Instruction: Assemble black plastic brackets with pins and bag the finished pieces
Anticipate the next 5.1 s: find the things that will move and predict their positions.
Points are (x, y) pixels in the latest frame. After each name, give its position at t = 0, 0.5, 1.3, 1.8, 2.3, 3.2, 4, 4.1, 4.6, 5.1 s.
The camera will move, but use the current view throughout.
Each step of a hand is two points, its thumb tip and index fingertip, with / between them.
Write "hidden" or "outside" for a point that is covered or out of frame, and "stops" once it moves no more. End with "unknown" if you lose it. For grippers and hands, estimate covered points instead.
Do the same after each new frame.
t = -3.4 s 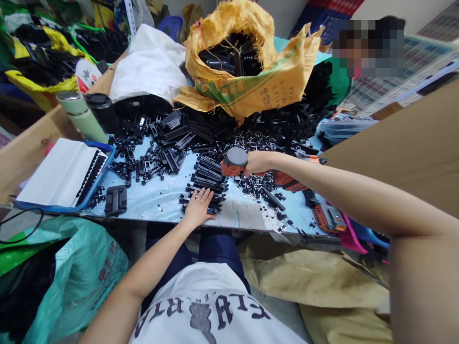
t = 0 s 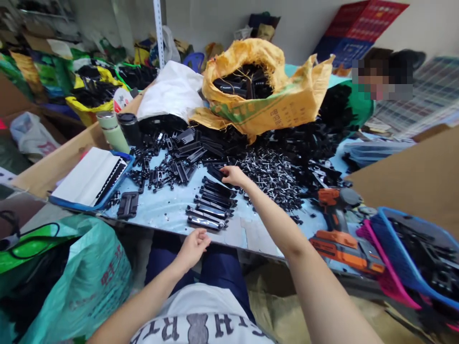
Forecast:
bunch of black plastic brackets: (214, 199) (215, 202) (218, 198) (215, 197) (207, 212) outside hidden hidden hidden hidden
black plastic bracket body: hidden hidden hidden hidden hidden hidden hidden hidden (208, 173) (226, 198)
left hand: (208, 235)/(206, 229) (207, 226)/(203, 223) (212, 215)/(209, 208) (210, 204)/(210, 211) (200, 207)/(195, 205) (19, 269)/(22, 276) (154, 175)/(140, 169) (160, 173)/(146, 169) (175, 180)/(172, 173) (190, 187)/(189, 185)
right hand: (224, 179)/(219, 172) (224, 191)/(220, 187) (225, 194)/(221, 187) (213, 190)/(215, 186) (206, 206)/(205, 195) (9, 310)/(17, 286) (219, 238)/(216, 236) (220, 227)/(217, 226) (206, 180)/(207, 181) (225, 202)/(223, 196)

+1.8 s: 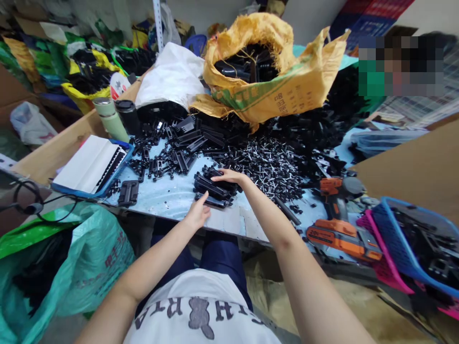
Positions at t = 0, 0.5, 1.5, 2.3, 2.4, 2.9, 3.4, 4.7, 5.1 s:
bunch of black plastic brackets: (214, 187) (206, 201) outside hidden hidden hidden hidden hidden hidden
black plastic bracket body: hidden hidden hidden hidden hidden (207, 164) (225, 187) (223, 201) (221, 211)
small black slotted link: hidden hidden hidden hidden hidden hidden (178, 170) (216, 196) hidden
left hand: (209, 194)/(210, 200) (198, 196)/(194, 195) (25, 252)/(28, 259) (154, 165)/(139, 159) (159, 163)/(145, 159) (175, 171)/(172, 163) (190, 177)/(189, 175) (216, 202)/(220, 193) (215, 212)/(226, 209)
right hand: (212, 181)/(214, 176) (205, 195)/(205, 185) (16, 287)/(22, 266) (217, 227)/(214, 225) (218, 216)/(216, 215) (206, 171)/(207, 172) (224, 191)/(223, 186) (219, 210)/(219, 193) (276, 197)/(277, 189)

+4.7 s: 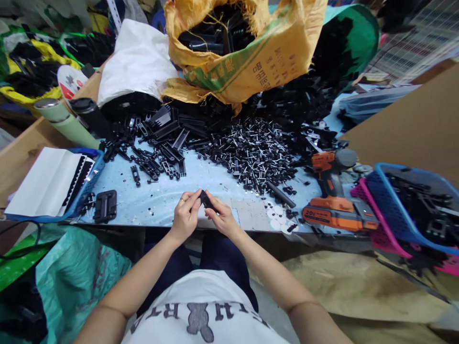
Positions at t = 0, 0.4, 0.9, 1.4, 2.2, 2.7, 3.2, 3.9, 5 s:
black plastic bracket body: (207, 202) (210, 210) (210, 210) (209, 209) (204, 210) (200, 210) (210, 205) stops
small black slotted link: (199, 197) hidden hidden hidden hidden hidden (201, 218) (199, 215) (199, 213)
black plastic lever strip: hidden hidden hidden (318, 133) (229, 220) (227, 214) (234, 215) stops
left hand: (200, 204)/(204, 192) (204, 212)/(216, 206) (205, 211)/(210, 205) (210, 213)/(212, 201) (227, 224)/(220, 207) (222, 223)/(219, 208) (203, 160)/(206, 160) (195, 199)/(193, 200) (198, 198)/(195, 200)
right hand: (205, 212)/(203, 192) (267, 184)/(268, 175) (288, 134)/(290, 124) (314, 137)/(314, 140) (232, 226)/(234, 221) (233, 217)/(233, 213) (240, 202)/(238, 196) (234, 198)/(237, 195) (229, 203)/(229, 201)

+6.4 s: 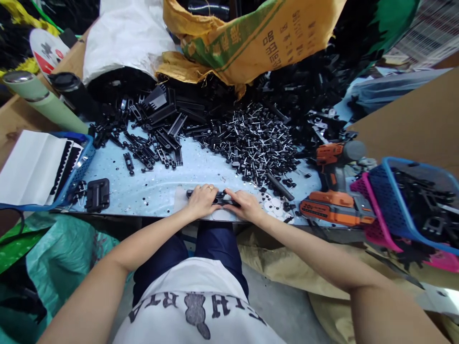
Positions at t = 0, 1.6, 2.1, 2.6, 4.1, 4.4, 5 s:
black plastic bracket body: (214, 197) (207, 191) (195, 161) stops
small black slotted link: hidden hidden hidden (116, 137) (190, 188) (194, 190) (194, 189)
left hand: (221, 207)/(217, 193) (211, 201)/(204, 179) (188, 153)/(182, 141) (131, 136)/(128, 138) (191, 193)/(194, 182) (194, 195)/(198, 184) (194, 192)/(201, 182)
right hand: (227, 207)/(224, 191) (290, 221)/(260, 200) unknown

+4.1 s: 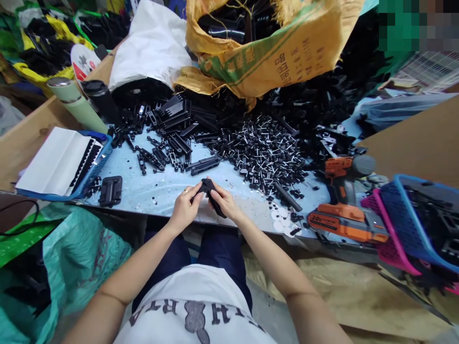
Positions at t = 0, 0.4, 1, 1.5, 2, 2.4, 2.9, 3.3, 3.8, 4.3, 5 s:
black plastic bracket body: (214, 197) (217, 194) (214, 195) (209, 203) (213, 206) (204, 200) (196, 201) (193, 204) (212, 202) stops
small black slotted link: (199, 190) (204, 193) (204, 191) hidden hidden hidden hidden hidden (196, 212) stops
black plastic lever strip: hidden hidden hidden hidden (285, 122) (285, 130) (222, 216) (216, 210) (227, 213) (235, 214) (235, 214)
left hand: (202, 195)/(204, 184) (205, 197)/(208, 186) (206, 192)/(212, 183) (203, 202)/(206, 188) (204, 202)/(216, 201) (200, 202)/(206, 197) (219, 213)/(215, 200) (217, 214)/(213, 200) (232, 185)/(234, 177) (234, 165)/(234, 165) (195, 198)/(197, 199)
right hand: (211, 192)/(205, 180) (216, 201)/(213, 182) (210, 205)/(213, 183) (243, 148)/(243, 138) (282, 124)/(286, 121) (279, 136)/(280, 134) (225, 219)/(227, 214) (224, 212)/(227, 207) (233, 215)/(235, 210) (250, 185)/(248, 180) (242, 194)/(240, 193)

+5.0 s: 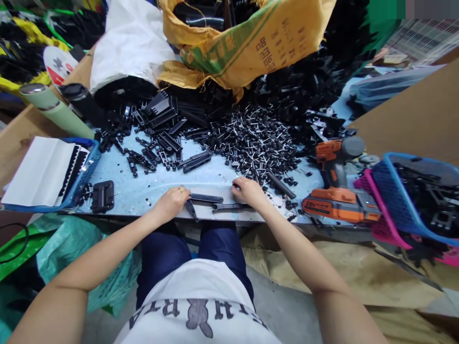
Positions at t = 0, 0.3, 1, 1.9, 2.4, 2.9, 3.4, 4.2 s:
black plastic bracket body: (206, 199) (205, 199) (207, 200) (230, 239) (212, 196) (198, 172) stops
black plastic bracket body: hidden hidden hidden hidden hidden (166, 145) (189, 168) (204, 203)
small black slotted link: hidden hidden hidden hidden hidden hidden (103, 145) (177, 199)
left hand: (187, 196)/(190, 196) (184, 198)/(189, 196) (192, 211)/(200, 202) (211, 244)/(226, 212) (211, 202)/(213, 188) (194, 175)/(194, 170) (116, 148)/(113, 145) (178, 163)/(179, 161)
right hand: (235, 187)/(233, 186) (232, 187)/(231, 186) (227, 203)/(218, 201) unknown

